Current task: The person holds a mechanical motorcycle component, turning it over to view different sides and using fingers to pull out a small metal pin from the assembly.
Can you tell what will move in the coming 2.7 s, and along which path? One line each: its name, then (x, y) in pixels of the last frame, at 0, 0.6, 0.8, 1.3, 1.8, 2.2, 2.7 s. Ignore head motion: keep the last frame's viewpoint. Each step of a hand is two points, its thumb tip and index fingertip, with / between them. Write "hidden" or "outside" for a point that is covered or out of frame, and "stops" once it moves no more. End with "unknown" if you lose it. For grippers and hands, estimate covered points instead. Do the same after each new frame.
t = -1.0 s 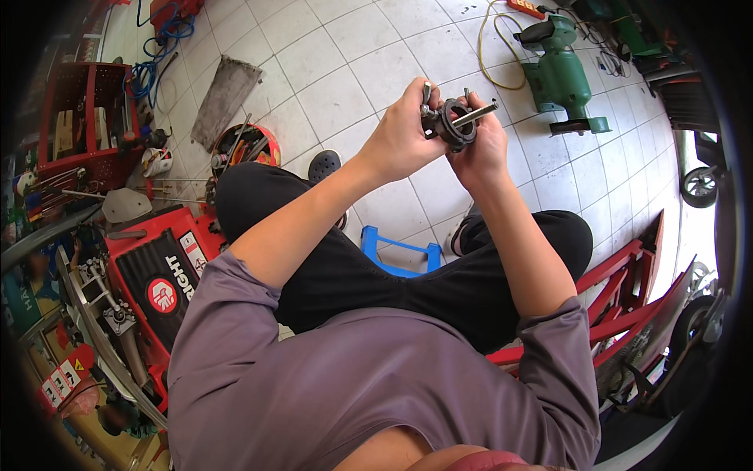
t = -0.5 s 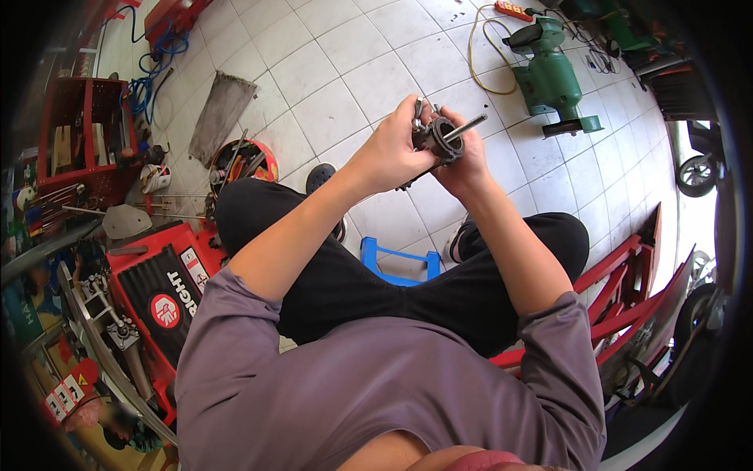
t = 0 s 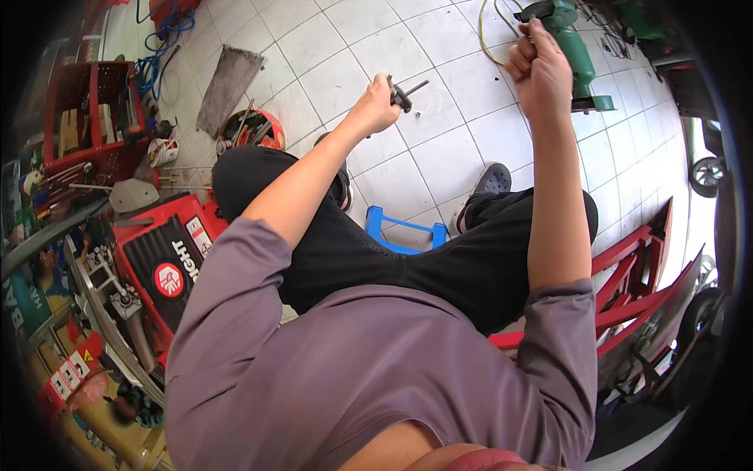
metal motorcycle assembly with shaft: (399, 98) (394, 134) (392, 137) (392, 136) (388, 138) (384, 137) (402, 120)
thin dark metal pin: (527, 35) (562, 40) (549, 34) (515, 34) (488, 40) (484, 42) (493, 32)
left hand: (396, 104)/(386, 87) (397, 139)/(399, 125) (395, 141)/(396, 128) (387, 137)/(388, 130) (383, 138)/(383, 131) (387, 134)/(378, 124) (459, 21)/(456, 21)
right hand: (535, 23)/(522, 29) (572, 44)/(552, 41) (560, 40)/(539, 38) (525, 38)/(505, 41) (496, 45)/(484, 51) (488, 47)/(479, 53) (505, 37)/(497, 37)

